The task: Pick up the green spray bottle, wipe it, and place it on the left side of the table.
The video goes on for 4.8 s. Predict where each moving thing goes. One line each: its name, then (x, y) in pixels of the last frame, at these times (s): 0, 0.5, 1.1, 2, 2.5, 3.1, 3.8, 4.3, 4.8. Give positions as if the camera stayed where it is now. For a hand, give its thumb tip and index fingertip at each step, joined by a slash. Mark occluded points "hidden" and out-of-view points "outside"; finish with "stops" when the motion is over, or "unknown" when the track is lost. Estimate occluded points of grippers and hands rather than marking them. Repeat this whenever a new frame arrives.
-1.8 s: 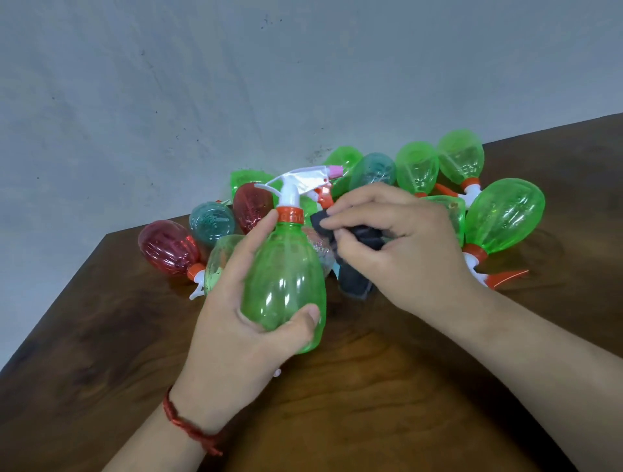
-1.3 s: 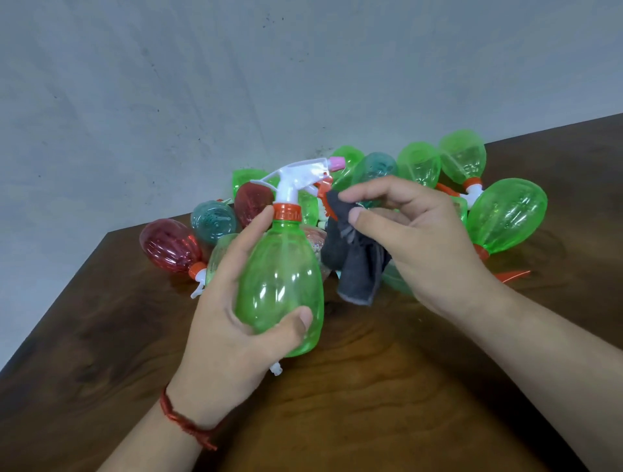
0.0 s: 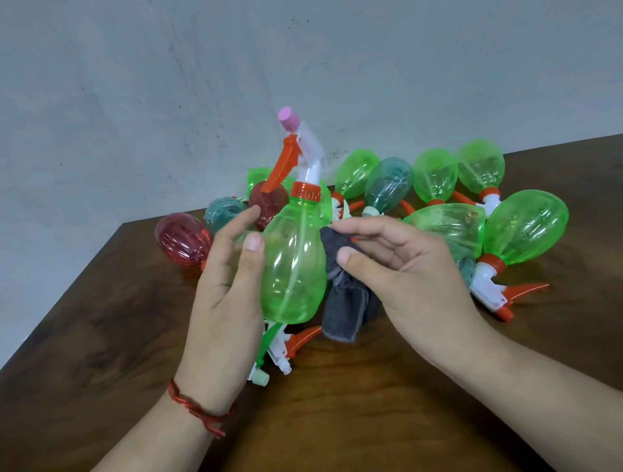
green spray bottle with pink nozzle: (295, 248) (283, 249) (313, 270) (314, 276) (306, 274) (314, 283) (289, 241) (142, 261) (109, 224)
dark gray cloth: (346, 290) (332, 293) (359, 253) (383, 246) (398, 226) (394, 244) (353, 297) (233, 293) (182, 240)
left hand: (258, 239)/(268, 205) (302, 266)/(274, 210) (337, 306)/(319, 239) (327, 289)/(316, 234) (300, 280)/(301, 230) (302, 288)/(310, 245) (267, 248)/(288, 223) (154, 282)/(138, 239) (121, 226)/(96, 218)
right hand: (343, 257)/(338, 232) (329, 265)/(332, 248) (360, 216)/(347, 204) (391, 213)/(360, 205) (406, 195)/(395, 173) (385, 213)/(383, 192) (342, 265)/(328, 229) (209, 263)/(172, 227) (164, 218)/(145, 192)

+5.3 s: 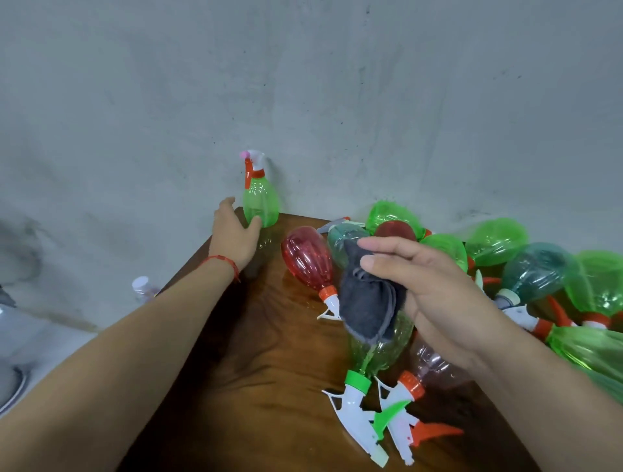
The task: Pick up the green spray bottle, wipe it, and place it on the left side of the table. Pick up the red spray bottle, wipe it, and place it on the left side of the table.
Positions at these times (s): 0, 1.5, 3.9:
red spray bottle with orange nozzle: (310, 260) (449, 321) (495, 380)
dark gray cloth: (369, 297) (547, 386) (586, 403)
left hand: (260, 219)/(234, 201) (499, 368)/(446, 289) (513, 433)/(519, 314)
right hand: (365, 269)/(358, 246) (573, 333)/(553, 319) (580, 368)/(556, 339)

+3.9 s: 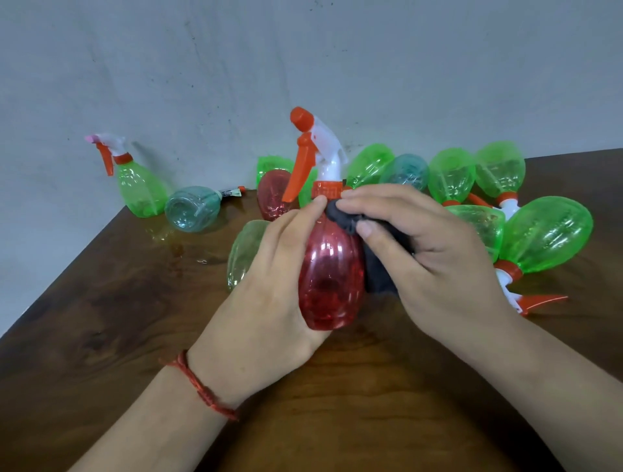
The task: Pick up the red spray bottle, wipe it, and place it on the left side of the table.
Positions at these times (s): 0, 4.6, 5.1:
red spray bottle with orange nozzle: (331, 265) hidden (292, 235)
dark gray cloth: (375, 248) (393, 251) (357, 287)
right hand: (365, 221)/(342, 202) (380, 224)/(367, 205) (359, 268)/(342, 263)

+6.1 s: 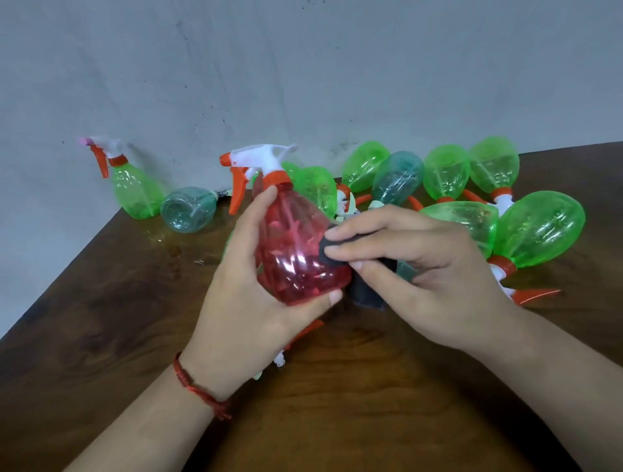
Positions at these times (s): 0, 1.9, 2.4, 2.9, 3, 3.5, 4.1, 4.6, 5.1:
red spray bottle with orange nozzle: (298, 243) (318, 260) (312, 257) (332, 273) (312, 255) (307, 253) (332, 268) (288, 239) (345, 267)
dark gray cloth: (360, 272) (378, 271) (374, 280) (384, 264) (376, 274) (372, 278) (386, 258) (367, 283) (399, 249)
left hand: (348, 298)/(287, 188) (351, 327)/(308, 211) (344, 314)/(297, 203) (369, 326)/(333, 214) (353, 318)/(300, 200) (346, 313)/(294, 194) (363, 310)/(341, 205) (338, 288)/(273, 186) (377, 351)/(329, 202)
right hand: (357, 254)/(335, 246) (359, 245)/(354, 229) (355, 247)/(344, 233) (365, 232)/(357, 216) (359, 244)/(350, 228) (356, 243)/(346, 228) (372, 226)/(362, 207) (353, 258)/(336, 252) (382, 216)/(377, 194)

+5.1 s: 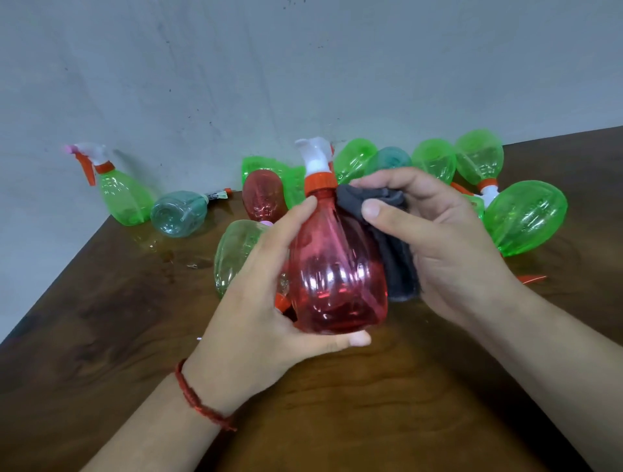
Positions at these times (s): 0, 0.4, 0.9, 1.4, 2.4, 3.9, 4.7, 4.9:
red spray bottle with orange nozzle: (335, 263) (298, 247) (301, 251) (325, 263) (327, 265) (278, 237) (310, 250) (270, 230)
dark gray cloth: (387, 243) (355, 258) (356, 261) (380, 251) (378, 250) (350, 269) (371, 259) (347, 268)
left hand: (370, 343)/(317, 200) (340, 298)/(277, 194) (337, 300)/(287, 195) (355, 331)/(312, 206) (352, 338)/(319, 209) (331, 283)/(262, 192) (349, 304)/(284, 196) (323, 273)/(257, 179)
right hand: (369, 211)/(364, 190) (348, 246)/(338, 229) (345, 240)/(330, 225) (360, 221)/(350, 202) (358, 220)/(347, 198) (342, 251)/(318, 240) (353, 221)/(330, 201) (343, 243)/(321, 223)

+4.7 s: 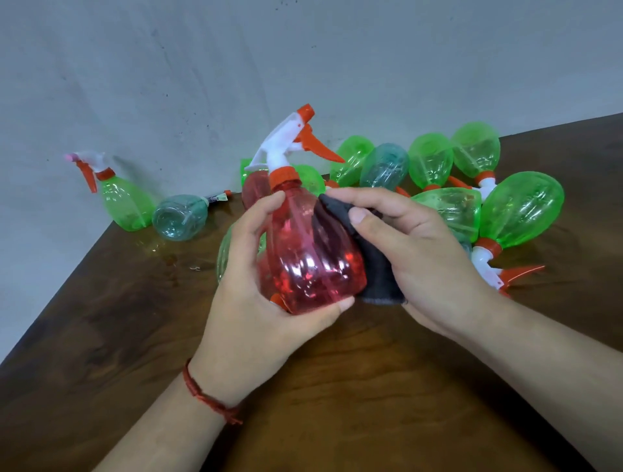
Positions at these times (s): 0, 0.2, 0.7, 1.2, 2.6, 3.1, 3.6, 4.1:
red spray bottle with orange nozzle: (310, 248) (270, 230) (265, 230) (265, 226) (313, 270) (316, 277) (304, 270) (274, 248)
dark gray cloth: (370, 255) (346, 265) (339, 273) (337, 270) (394, 203) (358, 206) (381, 223) (373, 267)
left hand: (350, 300)/(282, 196) (324, 271)/(255, 181) (258, 221)/(239, 188) (258, 226)/(230, 186) (345, 272)/(313, 204) (342, 279)/(321, 213) (320, 259)/(297, 203) (269, 233)/(257, 192)
right hand: (351, 218)/(328, 200) (342, 240)/(320, 221) (328, 263)/(324, 249) (325, 261)/(318, 255) (373, 178)/(376, 159) (350, 202)/(338, 190) (372, 194)/(367, 179) (348, 233)/(343, 215)

